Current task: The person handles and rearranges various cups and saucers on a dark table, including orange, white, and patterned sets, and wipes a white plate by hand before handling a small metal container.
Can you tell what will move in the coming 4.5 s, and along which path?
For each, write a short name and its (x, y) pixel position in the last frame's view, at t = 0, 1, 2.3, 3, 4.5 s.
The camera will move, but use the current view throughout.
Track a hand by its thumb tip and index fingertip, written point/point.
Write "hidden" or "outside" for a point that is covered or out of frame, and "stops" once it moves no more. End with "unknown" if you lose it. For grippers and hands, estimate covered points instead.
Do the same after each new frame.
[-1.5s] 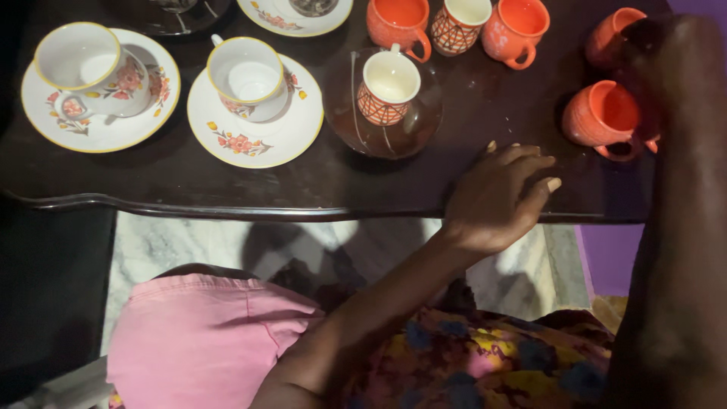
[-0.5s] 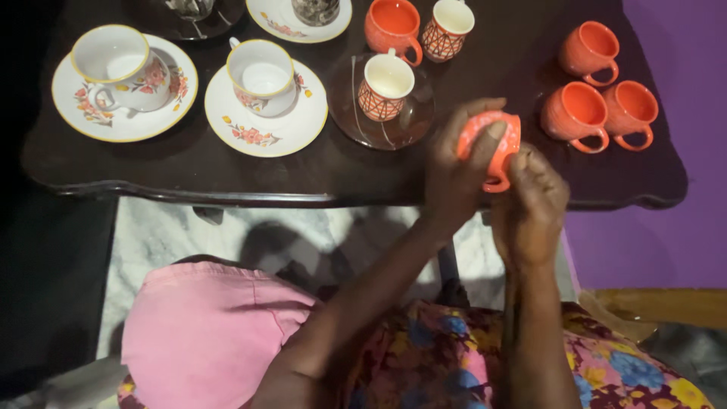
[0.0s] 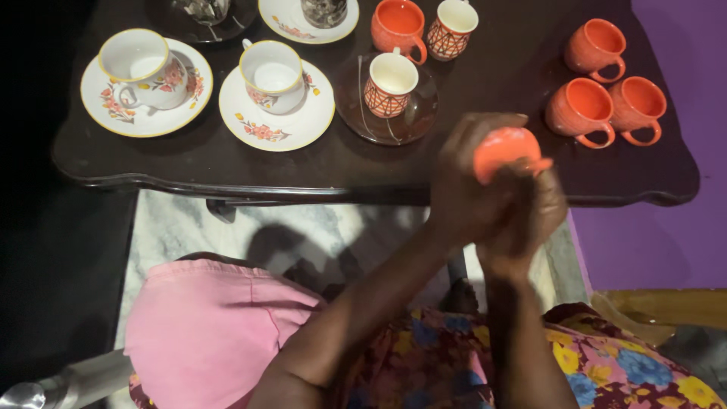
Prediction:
orange cup with white floral print: (507, 156) (512, 156) (523, 153) (527, 140) (547, 123)
left hand: (530, 161)/(515, 125) (501, 125)/(506, 103) (520, 155)/(515, 151) (493, 122)/(511, 126) (541, 157)/(544, 150)
right hand: (532, 169)/(509, 159) (536, 181)/(515, 154) (568, 143)/(543, 104) (508, 166)/(549, 109) (588, 149)/(568, 108)

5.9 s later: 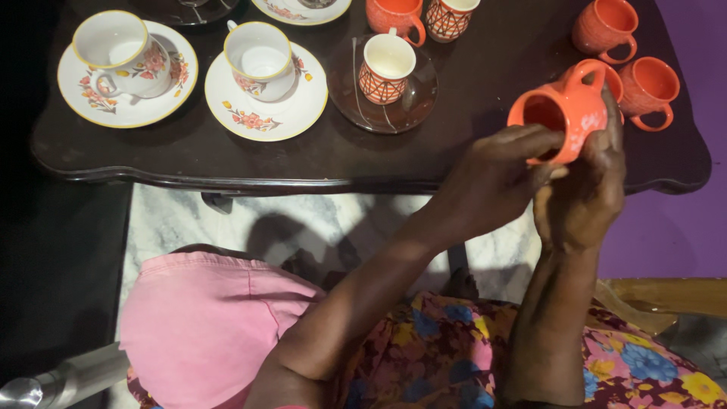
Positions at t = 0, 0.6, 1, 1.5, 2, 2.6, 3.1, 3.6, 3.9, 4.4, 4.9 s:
orange cup with white floral print: (558, 120) (566, 112) (564, 116) (553, 114) (552, 120) (560, 124) (554, 133) (559, 112) (542, 116) (480, 123) (518, 46)
left hand: (562, 172)/(557, 150) (556, 153)/(562, 125) (565, 169)/(561, 141) (542, 149)/(539, 155) (544, 146)/(539, 159) (540, 162)/(538, 163) (546, 157)/(539, 160) (538, 146)/(540, 128) (511, 117)/(490, 77) (493, 124)/(485, 75) (507, 129)/(494, 77)
right hand: (602, 144)/(597, 84) (588, 151)/(595, 92) (603, 154)/(600, 87) (560, 164)/(592, 84) (525, 163)/(595, 100) (567, 168)/(598, 100) (573, 169)/(590, 115) (559, 142)/(575, 99) (526, 138)/(562, 109) (470, 145)/(489, 121) (507, 74)/(526, 52)

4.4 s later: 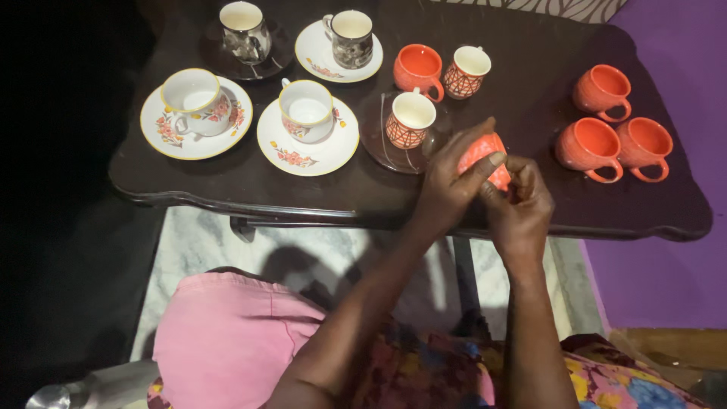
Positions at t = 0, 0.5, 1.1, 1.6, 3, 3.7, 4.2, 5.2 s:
orange cup with white floral print: (484, 159) (515, 100) (512, 77) (522, 82) stops
white cup with orange lattice pattern: (467, 73) (467, 73) (467, 73) (474, 71) (496, 158) (498, 157) (542, 141) (537, 131)
left hand: (496, 161)/(489, 122) (510, 166)/(496, 124) (502, 157)/(486, 123) (496, 142)/(467, 117) (505, 143)/(490, 128) (472, 134)/(486, 124) (527, 164)/(509, 130) (533, 176)/(532, 147)
right hand: (479, 179)/(494, 159) (509, 120)/(524, 103) (515, 86)/(521, 77) (483, 78)/(486, 58) (525, 166)/(511, 153) (496, 184)/(504, 168) (540, 167)/(544, 151) (563, 150)/(564, 128)

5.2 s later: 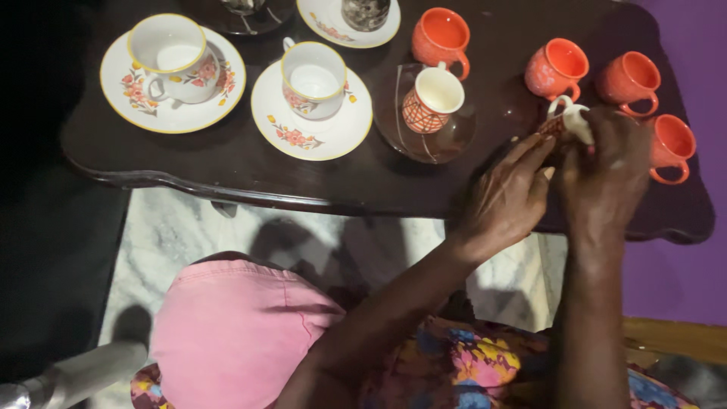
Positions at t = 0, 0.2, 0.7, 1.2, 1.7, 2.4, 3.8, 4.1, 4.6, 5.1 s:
orange cup with white floral print: (556, 68) (556, 68) (543, 74) (576, 71) stops
plain orange cup: (440, 38) (440, 38) (440, 38) (442, 33) (523, 65) (528, 156) (526, 139) (521, 156) (536, 91) (522, 39)
white cup with orange lattice pattern: (565, 125) (551, 133) (547, 126) (579, 134) stops
left hand: (547, 173)/(547, 140) (539, 168)/(544, 138) (536, 161)/(537, 140) (527, 159)/(524, 134) (518, 136)/(494, 111) (509, 134)/(511, 115) (521, 131)/(521, 121) (507, 127)/(513, 122) (526, 132)/(535, 125) (542, 151)/(525, 116)
right hand: (579, 146)/(585, 122) (560, 96)/(560, 60) (543, 75)/(537, 46) (468, 54)/(465, 39) (539, 103)/(550, 78) (524, 178)/(522, 164) (516, 174)/(517, 169) (532, 182)/(519, 163) (543, 124)/(541, 109) (530, 62)/(526, 48)

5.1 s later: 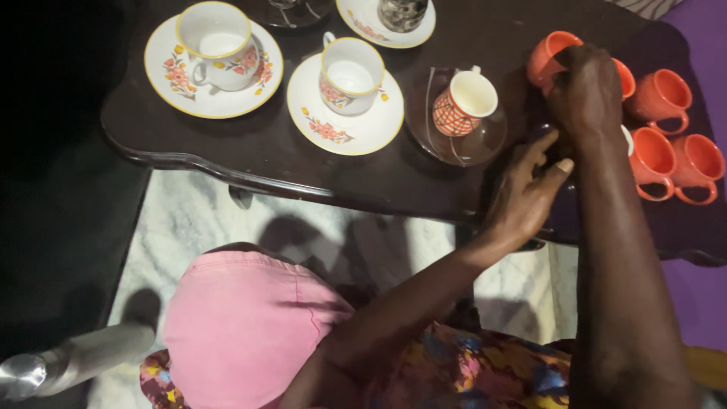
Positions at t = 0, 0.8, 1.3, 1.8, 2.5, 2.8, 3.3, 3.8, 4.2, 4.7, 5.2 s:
white cup with orange lattice pattern: (463, 102) (465, 104) (474, 147) (494, 152) (495, 150) (506, 112) (480, 109) (487, 90) (490, 53) (488, 42) (505, 44)
dark brown glass saucer: (457, 120) (457, 120) (457, 120) (457, 120) (457, 120) (471, 116) (464, 129) (472, 103) (478, 66) (478, 58) (495, 58)
white floral saucer with yellow rim: (345, 103) (345, 103) (345, 103) (345, 103) (345, 103) (345, 103) (345, 103) (345, 103) (345, 103) (345, 103) (332, 111)
left hand: (568, 167)/(552, 132) (463, 127)/(466, 113) (464, 113)/(474, 105) (488, 119)/(492, 116) (486, 110)/(498, 126) (468, 126)/(466, 97) (440, 151)/(436, 143) (441, 149)/(445, 114) (449, 162)/(459, 133) (469, 164)/(477, 135) (391, 103)/(403, 81)
right hand: (559, 81)/(556, 67) (471, 139)/(474, 117) (474, 190)/(478, 172) (494, 191)/(488, 171) (504, 181)/(501, 171) (512, 143)/(513, 130) (490, 140)/(503, 127) (462, 154)/(456, 123) (479, 122)/(464, 90) (479, 105)/(468, 75) (385, 180)/(384, 121)

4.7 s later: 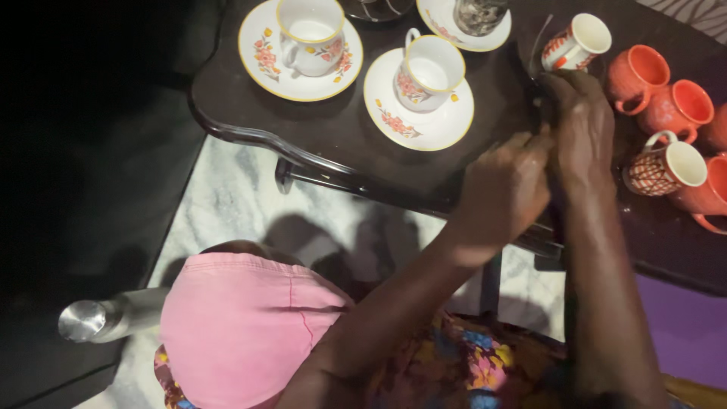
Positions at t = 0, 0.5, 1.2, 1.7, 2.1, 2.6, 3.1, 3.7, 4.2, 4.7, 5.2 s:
white cup with orange lattice pattern: (576, 43) (592, 48) stops
dark brown glass saucer: (562, 59) (583, 63) stops
white floral teacup with yellow rim: (429, 73) (434, 60) (524, 116) (541, 114) (544, 152) (558, 165) (569, 173) (565, 174) (547, 162) (535, 145) (552, 113)
white floral saucer with yellow rim: (418, 100) (412, 95) (502, 133) stops
left hand: (539, 163)/(553, 135) (487, 90)/(504, 70) (529, 146)/(506, 79) (519, 138)/(540, 83) (565, 134)/(561, 103) (587, 143)/(592, 128) (589, 129)/(590, 132) (587, 127)/(592, 122) (571, 115)/(567, 120) (528, 93)/(548, 102) (563, 56)/(559, 111)
right hand: (555, 107)/(549, 75) (450, 169)/(460, 111) (549, 194)/(531, 173) (526, 151)/(528, 134) (524, 194)/(546, 165) (557, 196)/(570, 171) (544, 197)/(566, 178) (544, 207)/(558, 182) (539, 203)/(548, 193) (521, 204)/(534, 176) (561, 155)/(562, 139)

